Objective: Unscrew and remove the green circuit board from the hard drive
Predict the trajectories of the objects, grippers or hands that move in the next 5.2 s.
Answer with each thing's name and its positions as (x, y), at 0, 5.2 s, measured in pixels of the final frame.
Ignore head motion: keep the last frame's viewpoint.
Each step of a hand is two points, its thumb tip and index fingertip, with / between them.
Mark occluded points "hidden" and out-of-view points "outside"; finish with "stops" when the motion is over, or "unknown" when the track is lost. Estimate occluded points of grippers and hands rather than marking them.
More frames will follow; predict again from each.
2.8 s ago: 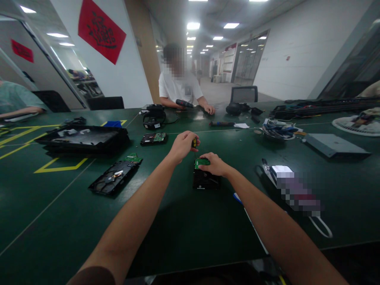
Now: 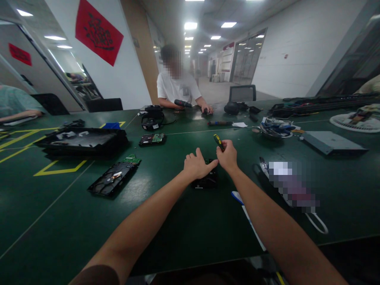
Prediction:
yellow and black screwdriver: (220, 143) (223, 156)
black hard drive: (205, 179) (71, 223)
green circuit board with chips: (132, 160) (217, 162)
left hand: (218, 160)/(198, 149) (97, 179)/(82, 184)
right hand: (219, 146)/(221, 141) (222, 161)/(224, 159)

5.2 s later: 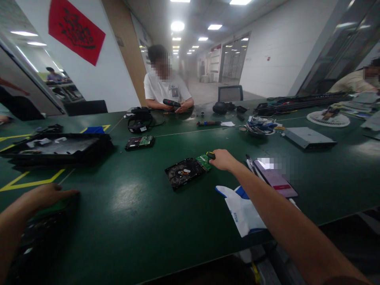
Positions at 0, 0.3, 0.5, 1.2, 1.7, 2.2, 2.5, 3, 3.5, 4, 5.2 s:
yellow and black screwdriver: (211, 155) (210, 155) (211, 152) (218, 153) (223, 146) (214, 150) (214, 150) (224, 146) (219, 152) (221, 147) (216, 157)
black hard drive: (40, 241) (16, 249) stops
black hard drive with white sticker: (185, 172) (185, 172) (185, 172) (183, 169) (183, 168) (183, 167) (182, 168) (182, 167) (182, 167) (182, 167) (175, 158)
green circuit board with chips: (204, 162) (204, 160) (206, 157) (210, 156) (211, 152) (205, 153) (205, 152) (213, 152) (207, 157) (210, 147) (200, 157)
left hand: (78, 188)/(59, 196) (103, 170)/(86, 170) (154, 169)/(144, 161) (192, 174)/(184, 157) (190, 173)/(183, 158) (191, 173)/(184, 158) (191, 173)/(184, 158) (191, 173)/(184, 158) (191, 173)/(184, 158) (189, 177)/(185, 157) (182, 166)/(168, 153)
right hand: (210, 161)/(213, 158) (205, 165)/(212, 161) (208, 160)/(214, 158) (213, 161)/(216, 154) (217, 149)/(218, 146) (211, 151)/(208, 147) (213, 153)/(208, 148) (221, 147)/(218, 145) (218, 154)/(215, 154) (217, 147)/(215, 142) (209, 150)/(209, 148)

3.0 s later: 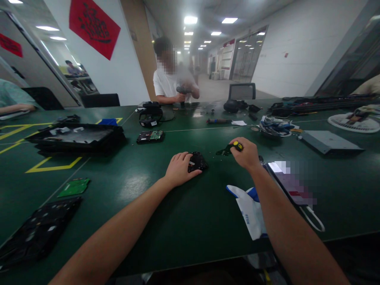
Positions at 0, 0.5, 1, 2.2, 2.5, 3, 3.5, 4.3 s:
yellow and black screwdriver: (237, 146) (231, 151) (233, 147) (227, 157) (225, 151) (214, 149) (211, 153) (210, 154)
black hard drive with white sticker: (192, 164) (192, 164) (192, 164) (185, 154) (187, 154) (190, 152) stops
green circuit board with chips: (224, 150) (218, 156) (221, 146) (210, 155) (207, 144) (194, 151) (195, 158) (194, 157)
left hand: (201, 171)/(194, 155) (200, 171)/(194, 155) (198, 175)/(195, 154) (191, 163)/(178, 149) (189, 164)/(180, 149) (191, 163)/(184, 149) (190, 165)/(186, 153) (189, 162)/(186, 155)
right hand: (234, 146)/(230, 144) (230, 154)/(226, 153) (229, 146)/(227, 141) (221, 149)/(221, 146) (218, 144)/(218, 141) (205, 151)/(206, 147) (202, 158)/(202, 152) (201, 160)/(203, 155)

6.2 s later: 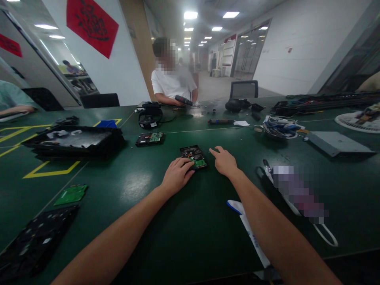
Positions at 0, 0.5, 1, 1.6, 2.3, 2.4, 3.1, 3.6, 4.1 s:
left hand: (193, 170)/(195, 163) (192, 170)/(195, 164) (191, 169)/(195, 165) (191, 167)/(195, 163) (194, 167)/(193, 164) (195, 168)/(193, 162) (189, 163)/(183, 156) (189, 164)/(184, 154) (189, 165)/(183, 152)

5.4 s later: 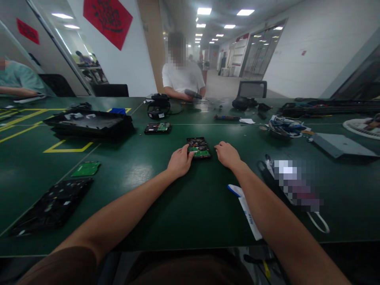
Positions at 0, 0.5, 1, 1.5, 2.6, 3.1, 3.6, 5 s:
black hard drive with white sticker: (198, 147) (198, 147) (200, 147) (200, 148) (200, 148) (198, 156) (199, 156) (214, 163)
green circuit board with chips: (200, 153) (200, 153) (200, 153) (201, 153) (202, 154) (194, 162) hidden (203, 161)
left hand: (193, 151)/(190, 144) (192, 151)/(190, 145) (189, 139)/(188, 135) (188, 143)/(188, 135) (196, 148)/(191, 137) (194, 147)/(192, 142) (207, 168)/(199, 156) (204, 173)/(207, 157)
right hand: (217, 149)/(215, 147) (218, 149)/(216, 148) (218, 148)/(216, 147) (220, 148)/(219, 149) (216, 153)/(217, 153) (220, 151)/(220, 151) (218, 146)/(220, 146) (211, 154)/(212, 155)

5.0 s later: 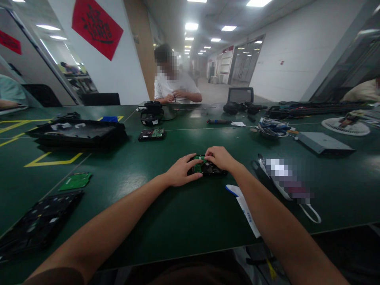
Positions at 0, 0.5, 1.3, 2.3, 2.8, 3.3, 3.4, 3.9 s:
yellow and black screwdriver: hidden hidden hidden hidden (234, 170) (228, 161) (228, 164) (234, 168)
right hand: (206, 157)/(207, 158) (207, 156)/(207, 157) (211, 155)/(209, 156) (206, 157)/(207, 158) (216, 146)/(214, 145) (228, 141)/(221, 137) (225, 141)/(218, 140) (228, 149)/(225, 148)

